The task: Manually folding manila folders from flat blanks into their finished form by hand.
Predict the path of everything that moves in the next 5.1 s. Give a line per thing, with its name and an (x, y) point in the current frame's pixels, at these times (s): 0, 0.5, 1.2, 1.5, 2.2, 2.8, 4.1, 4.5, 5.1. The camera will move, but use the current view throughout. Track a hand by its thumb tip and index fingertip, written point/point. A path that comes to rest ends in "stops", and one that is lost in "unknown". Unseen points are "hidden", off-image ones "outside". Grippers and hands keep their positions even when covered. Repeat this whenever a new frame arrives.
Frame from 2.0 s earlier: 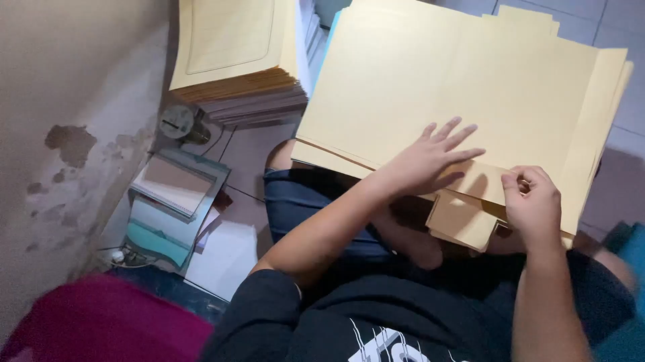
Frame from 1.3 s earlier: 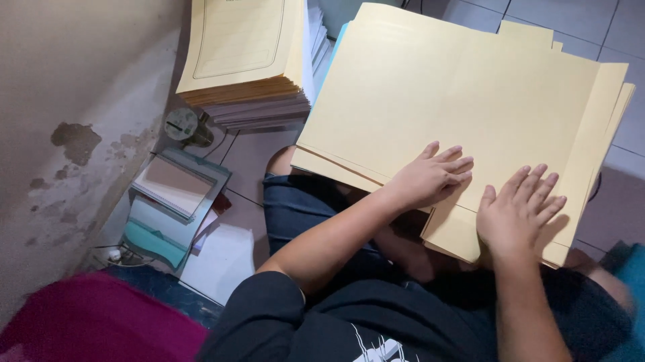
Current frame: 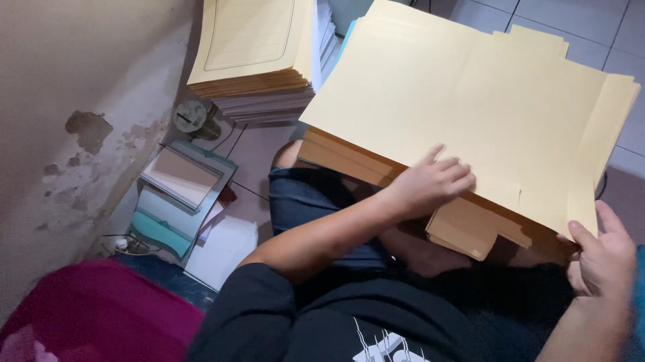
yellow manila folder: (466, 116) (418, 103) (369, 105) (367, 102) (368, 94) (366, 94) (419, 112) (451, 138) (452, 126)
left hand: (458, 180)/(464, 182) (359, 113)/(368, 119) (451, 176)/(459, 148) (465, 173)/(464, 141) (468, 172)/(471, 136) (467, 171)/(470, 135) (447, 225)/(477, 207) (398, 186)/(403, 174) (385, 116)/(363, 79)
right hand: (573, 223)/(597, 202) (510, 204)/(518, 177) (471, 191)/(465, 170) (466, 155)/(481, 131) (491, 73)/(502, 48) (486, 83)/(500, 58) (548, 174)/(527, 165) unknown

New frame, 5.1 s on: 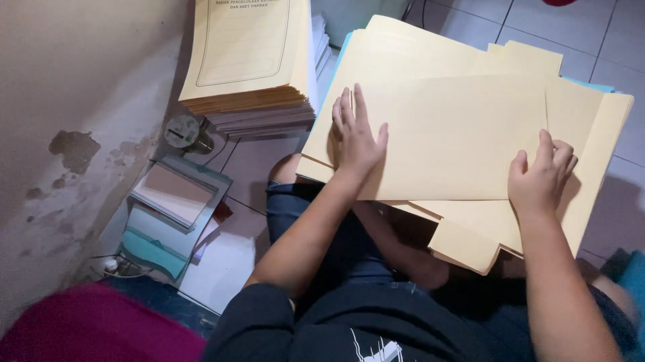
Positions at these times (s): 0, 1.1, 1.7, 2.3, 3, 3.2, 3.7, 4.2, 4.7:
left hand: (385, 130)/(363, 93) (421, 121)/(413, 89) (410, 174)/(403, 140) (436, 106)/(424, 78) (391, 161)/(376, 130) (433, 195)/(433, 164) (398, 115)/(392, 85) (402, 109)/(385, 78) (396, 200)/(394, 169)
right hand: (523, 156)/(542, 135) (467, 102)/(481, 75) (518, 155)/(537, 128) (457, 111)/(469, 84) (514, 164)/(539, 138) (445, 178)/(463, 149) (472, 131)/(501, 108) (497, 113)/(515, 88) (520, 161)/(567, 144)

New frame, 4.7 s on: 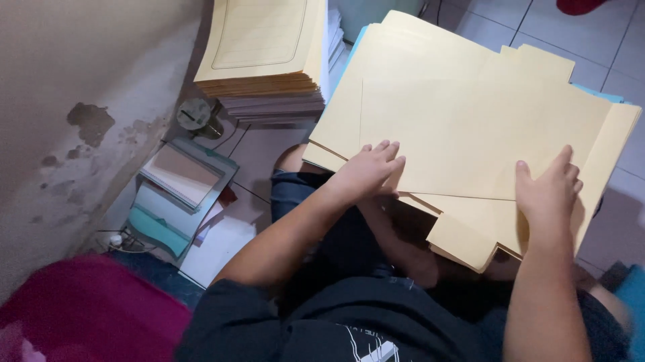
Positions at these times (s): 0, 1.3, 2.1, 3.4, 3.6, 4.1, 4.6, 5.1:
yellow manila folder: (459, 139) (214, 32) (214, 31) (323, 29) stops
yellow manila folder: (469, 68) (469, 68) (469, 68) (458, 141) (460, 140) (460, 128) (455, 141) (451, 141)
left hand: (397, 194)/(398, 164) (234, 86)/(206, 53) (233, 81)/(208, 61) (423, 230)/(455, 183) (424, 230)/(454, 184) (455, 188)/(472, 159) (452, 186)/(455, 185) (437, 184)/(457, 180)
right hand: (523, 164)/(571, 151) (308, 41)/(326, 10) (292, 47)/(309, 39) (456, 256)/(462, 228) (465, 253)/(468, 232) (506, 209)/(499, 208) (474, 195)/(502, 176) (496, 186)/(532, 168)

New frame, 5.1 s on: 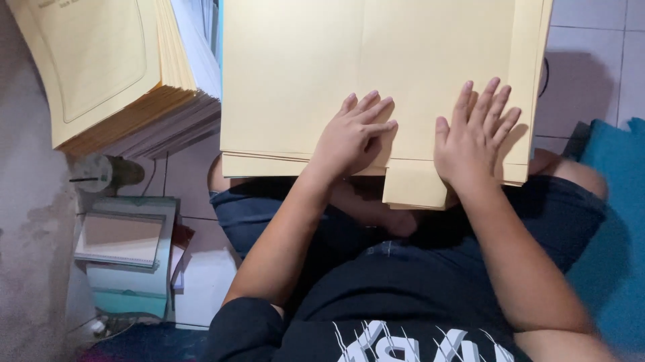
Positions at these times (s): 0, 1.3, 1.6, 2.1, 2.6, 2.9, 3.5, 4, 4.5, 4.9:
yellow manila folder: (381, 75) (387, 57) (395, 54) (393, 54) (301, 74) (277, 66) (270, 64) (266, 68) stops
left hand: (380, 136)/(397, 124) (401, 144)/(407, 130) (394, 133)/(413, 125) (319, 110)/(338, 86) (217, 118)/(246, 129) (385, 178)/(392, 158) (402, 142)/(402, 106) (401, 138)/(399, 100) (400, 142)/(397, 101) (398, 143)/(396, 103)
right hand: (437, 118)/(468, 81) (547, 137)/(551, 124) (554, 131)/(560, 117) (518, 138)/(528, 110) (449, 133)/(462, 104) (428, 129)/(436, 99) (406, 87)/(411, 53) (403, 107)/(410, 68) outside (400, 85)/(407, 48)

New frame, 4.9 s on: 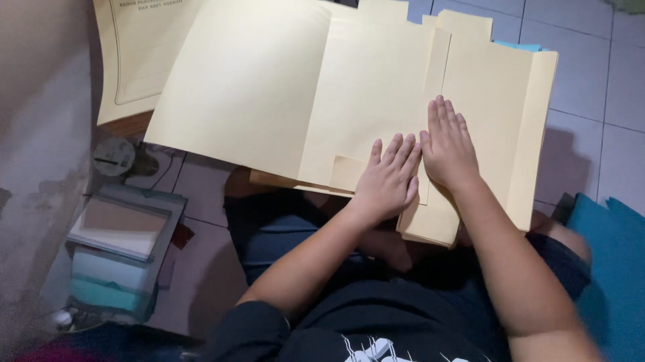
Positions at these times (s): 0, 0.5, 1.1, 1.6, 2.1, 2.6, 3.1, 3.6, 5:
yellow manila folder: (307, 96) (309, 99) (313, 98) (338, 114) (432, 131) (426, 100) (398, 112) stops
left hand: (416, 181)/(419, 146) (418, 183)/(420, 147) (431, 212)/(424, 156) (425, 241)/(424, 224) (378, 242)/(389, 225) (307, 82)/(304, 69) (337, 107)/(304, 72) (369, 120)/(354, 88) (389, 150)/(377, 111)
right hand: (423, 132)/(432, 103) (430, 79)/(439, 55) (426, 132)/(435, 112) (448, 126)/(458, 114) (540, 152)/(539, 135) (513, 110)/(515, 104) (470, 112)/(477, 96) (401, 154)/(405, 121) (463, 134)/(486, 103)

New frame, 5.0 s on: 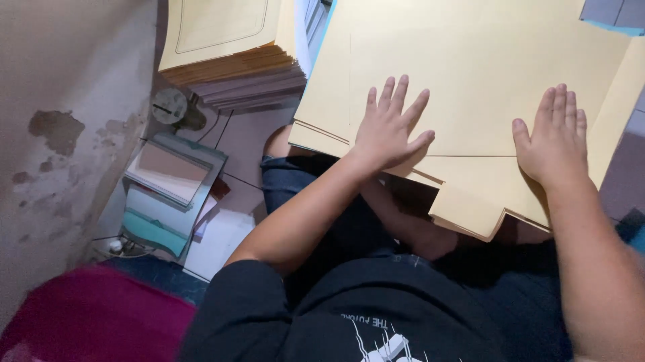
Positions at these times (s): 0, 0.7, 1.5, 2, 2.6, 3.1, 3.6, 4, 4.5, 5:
yellow manila folder: (453, 90) (458, 90) (452, 87) (450, 89) (460, 88) (457, 88) (462, 88) (456, 90) (476, 76) (270, 15)
left hand: (433, 128)/(427, 85) (404, 53)/(386, 19) (385, 67)/(375, 34) (398, 55)/(382, 23) (430, 102)/(418, 64) (410, 57)/(402, 24) (418, 147)/(421, 111) (414, 154)/(413, 121) (382, 132)/(394, 124) (181, 20)/(179, 5)
right hand: (520, 119)/(556, 88) (498, 46)/(520, 15) (504, 90)/(539, 62) (495, 49)/(520, 18) (506, 120)/(549, 89) (446, 51)/(452, 22) (493, 124)/(525, 94) (512, 132)/(545, 111) (573, 150)/(587, 137) (336, 36)/outside

